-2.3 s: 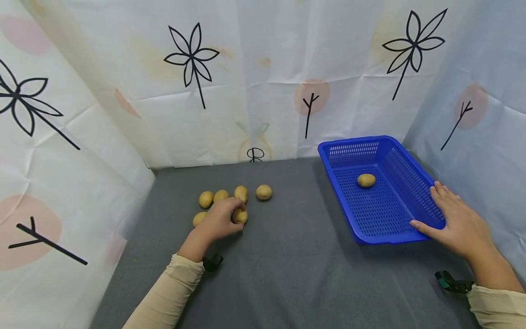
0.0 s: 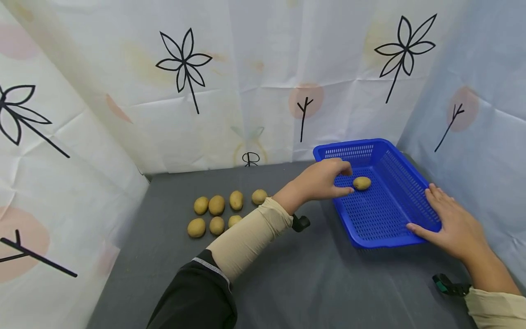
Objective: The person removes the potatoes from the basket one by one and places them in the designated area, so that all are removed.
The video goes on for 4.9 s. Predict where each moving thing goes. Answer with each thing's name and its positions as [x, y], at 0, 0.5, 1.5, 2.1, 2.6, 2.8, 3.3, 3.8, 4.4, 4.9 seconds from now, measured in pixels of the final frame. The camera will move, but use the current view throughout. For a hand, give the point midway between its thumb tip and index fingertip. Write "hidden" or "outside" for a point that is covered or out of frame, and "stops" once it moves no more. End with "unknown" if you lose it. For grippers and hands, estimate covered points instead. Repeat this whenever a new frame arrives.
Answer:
small oval yellow potato: [362, 184] [362, 184] hidden hidden hidden hidden hidden hidden [359, 192] [309, 194]
left hand: [351, 186] [378, 174] [383, 176] [373, 180] [368, 183] [369, 184] [370, 191] [372, 204] [360, 196] [313, 199]

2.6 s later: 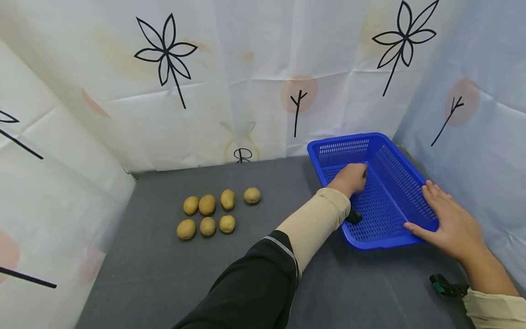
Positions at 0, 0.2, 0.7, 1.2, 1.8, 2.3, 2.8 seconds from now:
small oval yellow potato: hidden hidden hidden hidden [355, 191] [304, 194] [258, 209]
left hand: [364, 180] [365, 182] [365, 189] [367, 202] [356, 195] [307, 200] [262, 214]

